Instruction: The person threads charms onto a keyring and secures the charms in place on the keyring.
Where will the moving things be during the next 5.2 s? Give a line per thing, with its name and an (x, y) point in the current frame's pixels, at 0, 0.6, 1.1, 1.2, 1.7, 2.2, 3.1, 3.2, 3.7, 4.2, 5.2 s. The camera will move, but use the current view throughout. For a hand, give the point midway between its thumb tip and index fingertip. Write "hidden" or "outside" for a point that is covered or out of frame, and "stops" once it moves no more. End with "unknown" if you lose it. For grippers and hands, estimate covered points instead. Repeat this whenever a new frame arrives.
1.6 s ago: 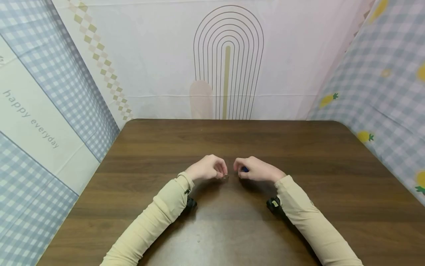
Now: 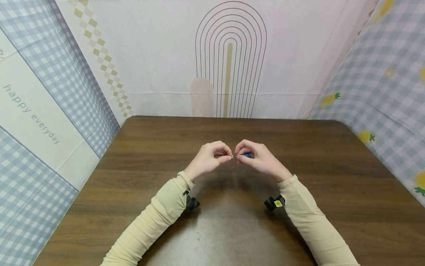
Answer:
silver metal keyring: (232, 157) (234, 158) (231, 162) (230, 164) (226, 168) (228, 163) stops
small blue charm: (248, 155) (248, 156) (246, 161) (245, 163) (243, 165) (241, 167) (243, 164) stops
left hand: (233, 157) (233, 160) (231, 159) (231, 161) (229, 165) (228, 161) (232, 162) (231, 162) (232, 162) (230, 162) (229, 159)
right hand: (238, 155) (237, 157) (235, 163) (234, 164) (232, 168) (233, 164) (234, 162) stops

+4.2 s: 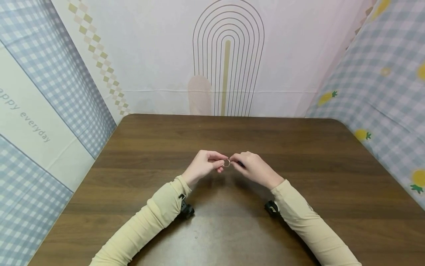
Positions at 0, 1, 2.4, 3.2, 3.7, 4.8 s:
silver metal keyring: (226, 163) (226, 159) (230, 152) (230, 152) (231, 157) (220, 171)
small blue charm: (241, 164) (241, 162) (245, 155) (245, 155) (245, 157) (236, 168)
left hand: (227, 161) (227, 157) (230, 150) (229, 150) (231, 153) (220, 170)
right hand: (232, 162) (233, 159) (235, 152) (236, 153) (236, 155) (236, 166)

